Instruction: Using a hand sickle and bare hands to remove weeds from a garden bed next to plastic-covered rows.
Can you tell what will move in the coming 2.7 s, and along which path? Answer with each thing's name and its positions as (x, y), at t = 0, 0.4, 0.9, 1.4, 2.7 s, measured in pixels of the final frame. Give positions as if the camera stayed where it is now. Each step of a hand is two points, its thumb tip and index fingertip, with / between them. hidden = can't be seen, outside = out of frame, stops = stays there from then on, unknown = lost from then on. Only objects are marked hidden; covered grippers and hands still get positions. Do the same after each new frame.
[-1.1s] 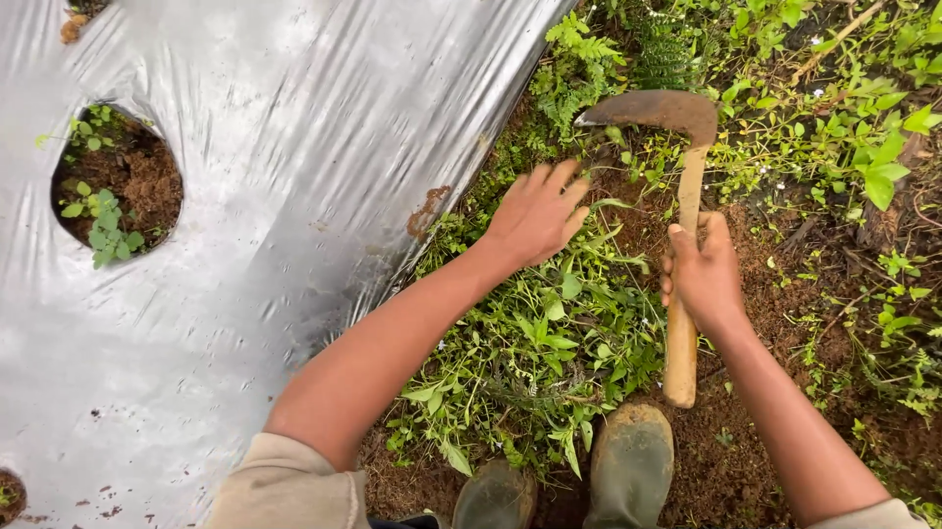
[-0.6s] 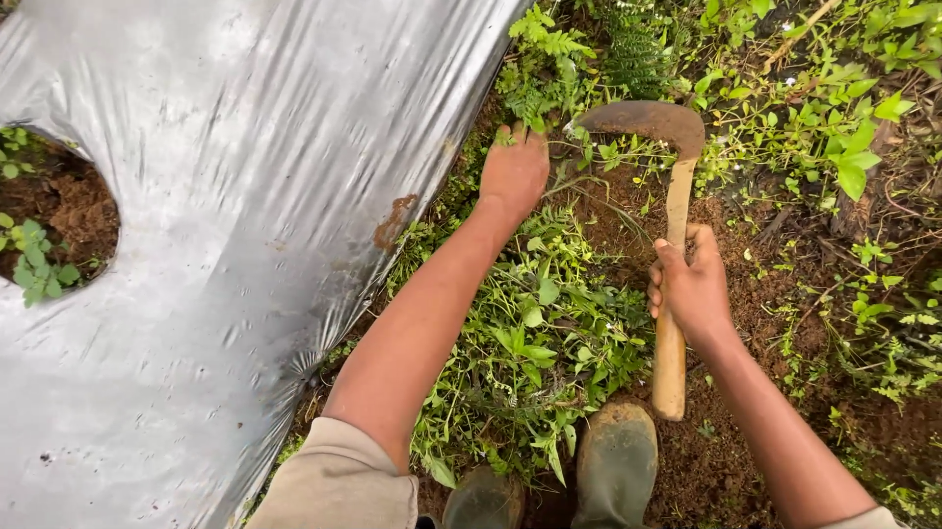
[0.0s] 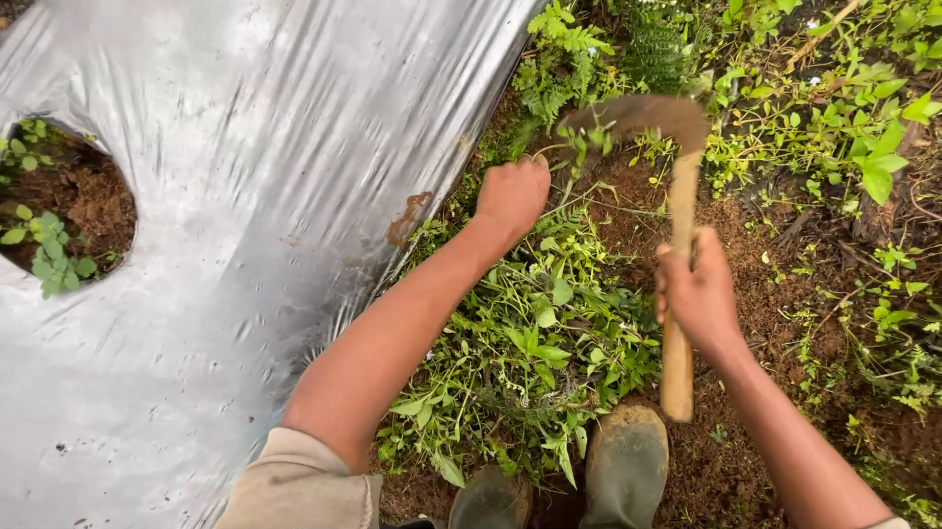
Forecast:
hand sickle with wooden handle: (681, 216) (646, 285) (652, 305) (685, 267) (660, 305)
handful of green weeds: (542, 162) (552, 233) hidden hidden hidden
left hand: (535, 181)/(533, 179) (539, 226)/(527, 240) (577, 227)/(574, 202) (570, 252)/(540, 246) (588, 258)/(572, 214)
right hand: (667, 250)/(665, 244) (653, 315)/(647, 308) (656, 338)/(658, 323) (681, 291)/(675, 286) (659, 334)/(657, 330)

